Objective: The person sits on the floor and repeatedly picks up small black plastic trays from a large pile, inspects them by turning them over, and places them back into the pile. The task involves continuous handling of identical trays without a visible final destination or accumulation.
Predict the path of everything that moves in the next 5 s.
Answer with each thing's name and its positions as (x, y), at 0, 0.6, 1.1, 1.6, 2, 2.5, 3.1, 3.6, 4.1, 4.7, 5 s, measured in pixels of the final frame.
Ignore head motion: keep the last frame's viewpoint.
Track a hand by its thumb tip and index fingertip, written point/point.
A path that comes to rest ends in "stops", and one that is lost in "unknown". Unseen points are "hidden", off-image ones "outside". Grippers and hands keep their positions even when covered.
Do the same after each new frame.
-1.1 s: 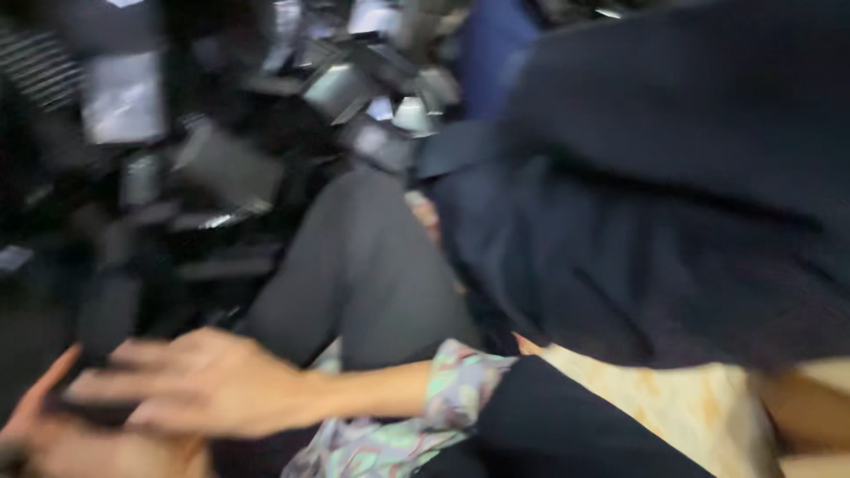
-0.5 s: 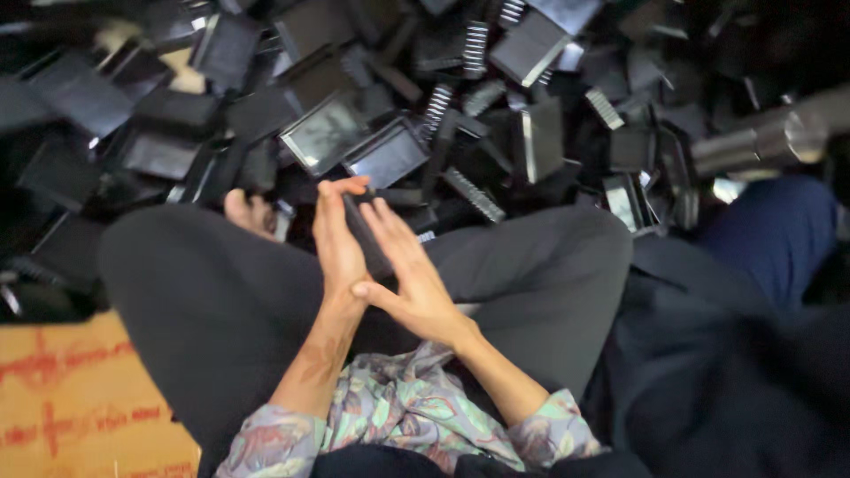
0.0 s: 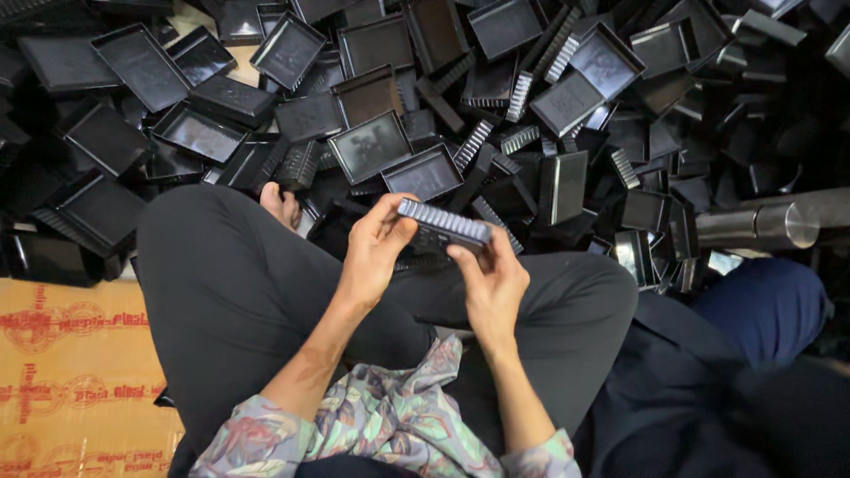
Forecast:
black plastic tray: (442, 226) (429, 338) (427, 339) (423, 344) (425, 343) (430, 344) (428, 343) (396, 330) stops
black plastic tray: hidden hidden hidden hidden hidden hidden (667, 107) (449, 234) (431, 264) (387, 286) (385, 307)
black ribbed plastic tray: hidden hidden hidden hidden hidden hidden hidden hidden (527, 180) (527, 180) (546, 180)
left hand: (417, 219)/(420, 203) (453, 312)/(449, 295) (452, 315)/(448, 297) (449, 316)/(442, 299) (449, 320)/(444, 302) (441, 316)/(440, 306) (444, 311)/(439, 304) (412, 207)/(455, 216) (409, 232)/(442, 213) (376, 227)/(392, 240) (368, 226)/(392, 221)
right hand: (465, 265)/(479, 248) (495, 473)/(455, 431) (489, 472)/(456, 427) outside outside/(262, 408) (638, 121)/(648, 130) (647, 123)/(677, 105) (459, 277)/(482, 231) (430, 278)/(455, 213) (489, 181)/(472, 141) (484, 220)/(490, 196)

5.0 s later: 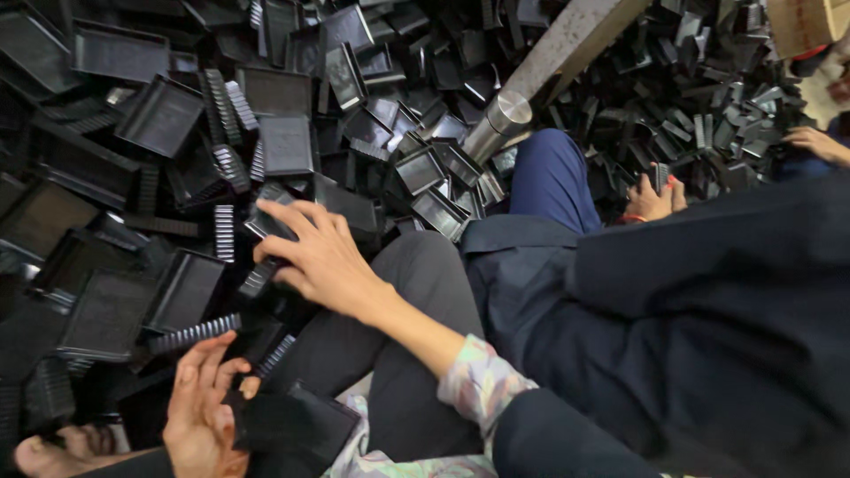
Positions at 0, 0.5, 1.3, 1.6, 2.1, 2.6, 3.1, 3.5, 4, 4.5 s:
black plastic tray: (263, 422) (177, 390) (238, 370) (228, 383) (272, 330) (320, 412) stops
black ribbed plastic tray: (272, 226) (226, 370) (197, 386) (185, 411) (236, 347) hidden hidden hidden hidden hidden
glossy black plastic tray: (183, 289) (183, 289) (183, 289) (183, 289) (183, 289) (183, 289) (183, 289) (182, 284) (156, 285) (160, 315)
black tray with ribbed side: (195, 333) (195, 333) (195, 333) (195, 333) (195, 333) (195, 333) (217, 317) (230, 307) (169, 291) (181, 312)
left hand: (185, 371)/(213, 343) (162, 385)/(165, 331) (233, 360)/(217, 315) (217, 350)/(212, 315) (237, 340)/(231, 331) (162, 362)/(211, 368) (103, 304)/(160, 323) (163, 297)/(154, 309) (111, 291)/(107, 258) (85, 327)/(131, 271)
right hand: (283, 280)/(265, 260) (260, 412)/(238, 357) (263, 354)/(243, 315) (239, 407)/(217, 338) (291, 337)/(291, 308) (334, 373)/(311, 332) (260, 416)/(209, 331) (229, 293)/(154, 267) (187, 318)/(174, 277) (170, 319)/(136, 268)

